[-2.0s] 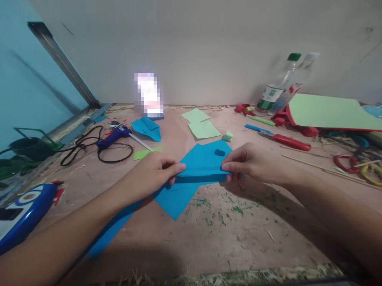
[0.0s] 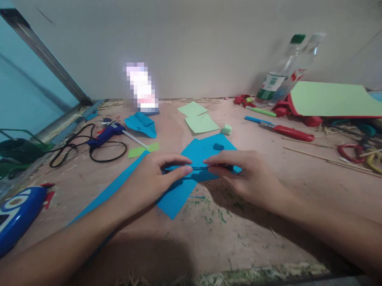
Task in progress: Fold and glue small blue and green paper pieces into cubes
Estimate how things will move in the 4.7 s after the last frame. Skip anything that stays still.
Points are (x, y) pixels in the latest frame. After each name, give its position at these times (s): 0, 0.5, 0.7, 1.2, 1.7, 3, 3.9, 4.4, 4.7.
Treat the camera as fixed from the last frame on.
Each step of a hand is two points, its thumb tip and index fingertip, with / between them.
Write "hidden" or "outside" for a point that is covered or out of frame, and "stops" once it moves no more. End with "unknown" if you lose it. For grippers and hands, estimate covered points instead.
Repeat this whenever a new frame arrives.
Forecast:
narrow folded blue paper strip: (199, 168) (198, 171) (198, 171) (200, 183) (195, 164) (198, 164) (197, 163) stops
left hand: (193, 167)/(193, 168) (190, 170)/(192, 176) (189, 170)/(191, 175) (199, 188)/(197, 190) (184, 162)/(176, 182) (188, 165)/(188, 170) (187, 167)/(188, 171) (186, 163)/(189, 163) (189, 165)/(188, 158)
right hand: (211, 167)/(202, 167) (205, 172)/(210, 187) (208, 172)/(216, 187) (200, 187)/(206, 199) (210, 163)/(219, 178) (212, 165)/(215, 157) (208, 165)/(206, 163) (207, 165)/(211, 164) (208, 162)/(211, 163)

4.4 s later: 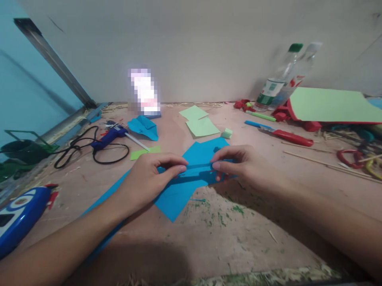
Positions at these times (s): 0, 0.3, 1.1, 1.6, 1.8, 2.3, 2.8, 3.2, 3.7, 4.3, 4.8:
narrow folded blue paper strip: (197, 167) (196, 166) (197, 164) (205, 202) (204, 234) (202, 234) (199, 233) stops
left hand: (187, 166)/(190, 166) (190, 168)/(188, 161) (186, 163)/(184, 164) (180, 204)/(180, 212) (175, 245)/(182, 255) (176, 250)/(184, 258) (184, 235)/(186, 247) (182, 229)/(183, 243) (185, 228)/(184, 243) (179, 227)/(176, 244) (200, 281)/(203, 250)
right hand: (207, 168)/(211, 167) (208, 165)/(211, 166) (209, 166)/(210, 162) (221, 201)/(216, 206) (226, 233)/(225, 245) (216, 242)/(222, 258) (215, 232)/(219, 245) (208, 233)/(214, 242) (207, 229)/(212, 243) (208, 229)/(214, 240) (207, 230)/(216, 240)

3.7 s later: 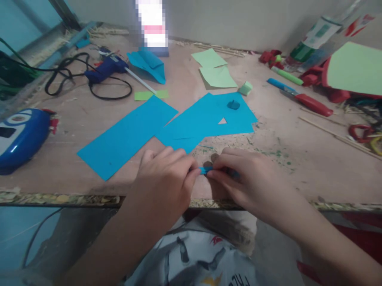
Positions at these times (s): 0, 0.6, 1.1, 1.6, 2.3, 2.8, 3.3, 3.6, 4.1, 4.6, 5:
narrow folded blue paper strip: (205, 171) (205, 170) (207, 169) (211, 169) (215, 170) (215, 170) (213, 168) (214, 170) stops
left hand: (195, 166)/(192, 177) (190, 164)/(186, 177) (207, 200)/(211, 182) (220, 208)/(209, 176) (218, 204)/(208, 174) (220, 206)/(206, 171) (217, 204)/(208, 173) (227, 215)/(208, 172) (213, 205)/(207, 170) (212, 207)/(209, 171) (215, 208)/(214, 173)
right hand: (214, 170)/(217, 180) (215, 170)/(219, 178) (214, 170)/(221, 179) (231, 192)/(215, 178) (232, 173)/(228, 179) (234, 168)/(233, 177) (234, 203)/(214, 185) (224, 211)/(216, 180) (226, 208)/(223, 181) (230, 211)/(228, 184) (227, 213)/(225, 182)

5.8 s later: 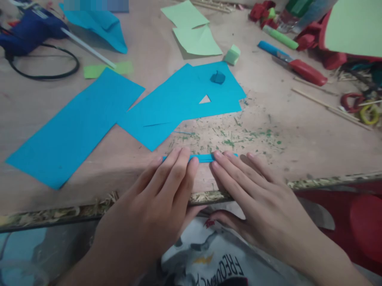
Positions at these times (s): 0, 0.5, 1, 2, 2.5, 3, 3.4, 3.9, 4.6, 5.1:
narrow folded blue paper strip: (202, 158) (197, 158) (200, 159) (207, 162) (204, 165) (215, 161) (217, 160) (214, 161) (207, 163) (205, 162)
right hand: (213, 207)/(211, 166) (203, 204)/(195, 165) (223, 196)/(213, 166) (220, 202)/(212, 168) (218, 204)/(210, 170) (214, 198)/(214, 181) (241, 199)/(220, 201) (231, 162)/(218, 157) (221, 164)/(215, 169) (220, 158)/(216, 168)

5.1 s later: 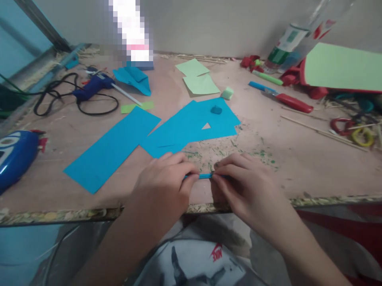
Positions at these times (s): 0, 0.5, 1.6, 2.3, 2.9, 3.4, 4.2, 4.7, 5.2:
left hand: (194, 172)/(196, 180) (194, 170)/(196, 178) (197, 210)/(199, 185) (211, 219)/(203, 180) (208, 219)/(202, 181) (207, 217)/(203, 181) (205, 214)/(205, 184) (206, 214)/(206, 185) (208, 213)/(207, 180)
right hand: (217, 173)/(214, 182) (207, 204)/(195, 181) (209, 205)/(196, 180) (227, 209)/(219, 175) (217, 225)/(210, 184) (227, 213)/(220, 176) (230, 207)/(226, 188) (230, 206)/(226, 184) (229, 205)/(227, 182)

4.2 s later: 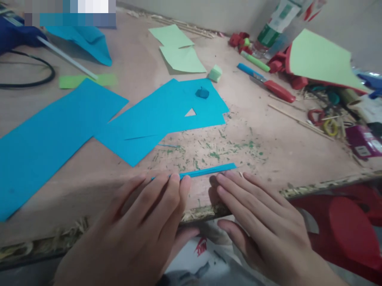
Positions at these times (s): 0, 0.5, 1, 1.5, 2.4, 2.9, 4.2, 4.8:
narrow folded blue paper strip: (195, 173) (194, 173) (194, 172) (193, 172) (192, 175) (194, 112) (182, 116) (179, 109)
left hand: (191, 221)/(189, 184) (192, 220)/(191, 185) (193, 219)/(192, 179) (196, 215)/(191, 177) unknown
right hand: (220, 210)/(215, 188) (219, 207)/(215, 182) (218, 207)/(216, 179) (206, 223)/(197, 183) (211, 175)/(206, 175) (208, 113)/(201, 123) (194, 117)/(192, 120) (191, 110)/(186, 107)

